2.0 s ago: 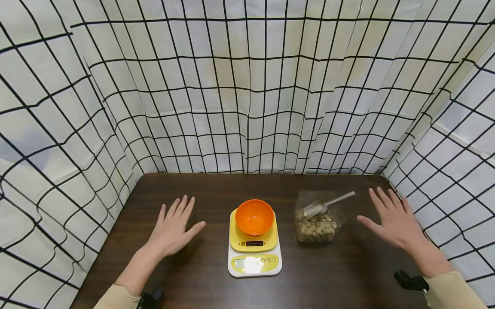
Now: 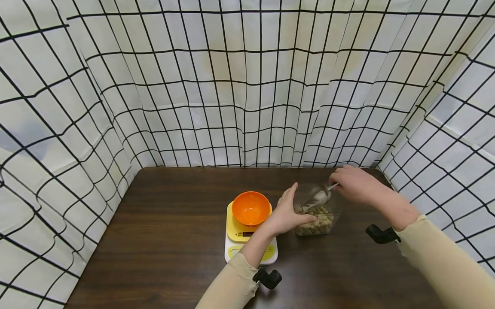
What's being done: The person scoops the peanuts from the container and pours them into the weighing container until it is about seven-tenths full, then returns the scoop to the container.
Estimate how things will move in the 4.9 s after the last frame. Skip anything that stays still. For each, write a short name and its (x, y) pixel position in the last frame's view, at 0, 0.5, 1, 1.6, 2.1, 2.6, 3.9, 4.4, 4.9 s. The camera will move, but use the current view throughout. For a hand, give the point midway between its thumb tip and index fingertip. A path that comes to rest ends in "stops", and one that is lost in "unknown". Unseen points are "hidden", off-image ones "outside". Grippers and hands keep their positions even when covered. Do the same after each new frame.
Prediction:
metal scoop: (322, 197) (338, 200) (337, 205) (335, 214) (335, 210) (336, 206) (341, 204) stops
clear plastic peanut container: (316, 211) (325, 216) (327, 218) (328, 218) stops
left hand: (297, 198) (307, 204) stops
right hand: (322, 187) (338, 191) (333, 199) (334, 208) (336, 204) (336, 200) (342, 197) stops

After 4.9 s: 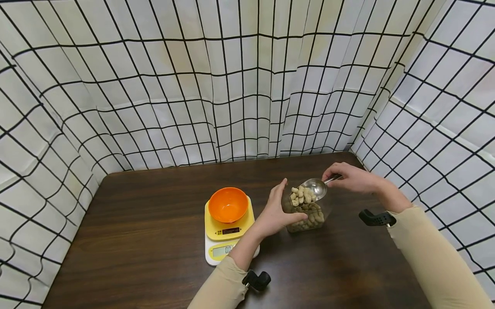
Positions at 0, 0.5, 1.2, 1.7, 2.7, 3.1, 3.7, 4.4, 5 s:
metal scoop: (316, 189) (318, 184) (286, 188) (262, 186) (254, 184) (256, 184) (276, 176) (316, 175) (318, 187)
left hand: (286, 195) (269, 192) (210, 205) (213, 205) (213, 206) (213, 206) (214, 197) (259, 205) (278, 202)
right hand: (314, 183) (319, 178) (290, 183) (267, 182) (258, 178) (260, 177) (283, 169) (322, 169) (319, 179)

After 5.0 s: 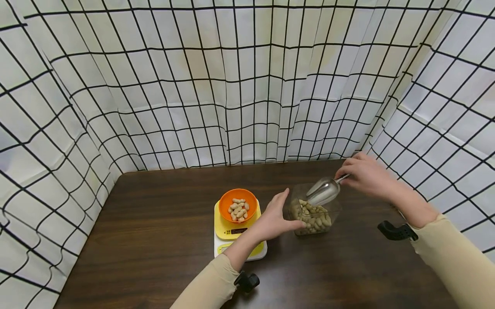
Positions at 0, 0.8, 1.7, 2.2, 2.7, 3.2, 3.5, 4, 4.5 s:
metal scoop: (326, 190) (318, 199) (318, 202) (318, 197) (319, 193) (320, 191) (324, 190) (329, 187) (327, 184)
right hand: (328, 182) (316, 189) (315, 196) (319, 192) (322, 188) (323, 186) (326, 184) (332, 182) (331, 179)

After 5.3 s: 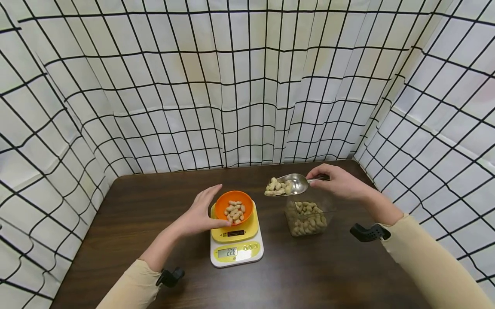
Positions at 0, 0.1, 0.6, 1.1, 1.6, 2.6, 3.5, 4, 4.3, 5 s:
metal scoop: (293, 184) (287, 184) (266, 187) (257, 190) (258, 187) (295, 178) (324, 189) (318, 191) (316, 194) (315, 202)
left hand: (218, 202) (217, 205) (216, 207) (218, 208) (218, 208) (229, 198) (280, 206) (286, 201) (288, 200) (290, 199)
right hand: (298, 180) (292, 180) (270, 183) (261, 185) (263, 181) (302, 171) (326, 180) (318, 181) (316, 181) (314, 191)

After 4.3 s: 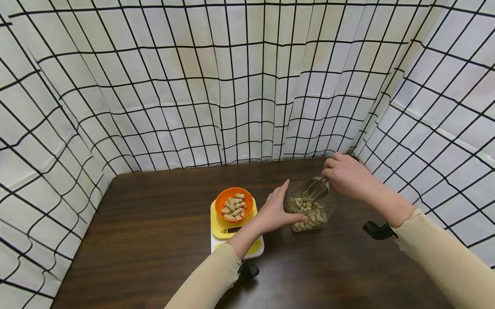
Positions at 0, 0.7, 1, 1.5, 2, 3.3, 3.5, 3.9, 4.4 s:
metal scoop: (316, 190) (315, 198) (314, 199) (308, 201) (310, 196) (318, 187) (319, 187) (322, 181) (309, 177)
left hand: (288, 196) (290, 196) (290, 196) (288, 196) (288, 196) (288, 196) (287, 195) (283, 191) (229, 186)
right hand: (315, 177) (313, 187) (313, 191) (304, 195) (310, 188) (322, 182) (323, 182) (326, 178) (315, 175)

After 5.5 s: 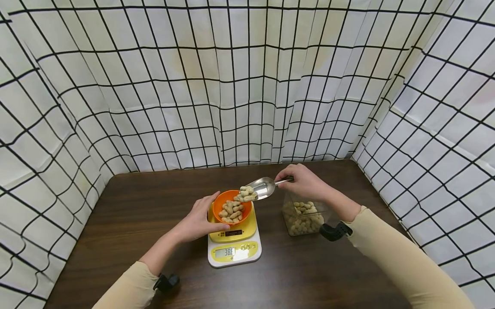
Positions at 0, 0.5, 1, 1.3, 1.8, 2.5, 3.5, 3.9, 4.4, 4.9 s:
metal scoop: (262, 188) (257, 188) (256, 188) (256, 188) (257, 189) (292, 179) (317, 191) (315, 194) (309, 199) (308, 199)
right hand: (267, 183) (262, 183) (262, 182) (263, 183) (263, 183) (299, 174) (316, 181) (314, 182) (307, 190) (306, 191)

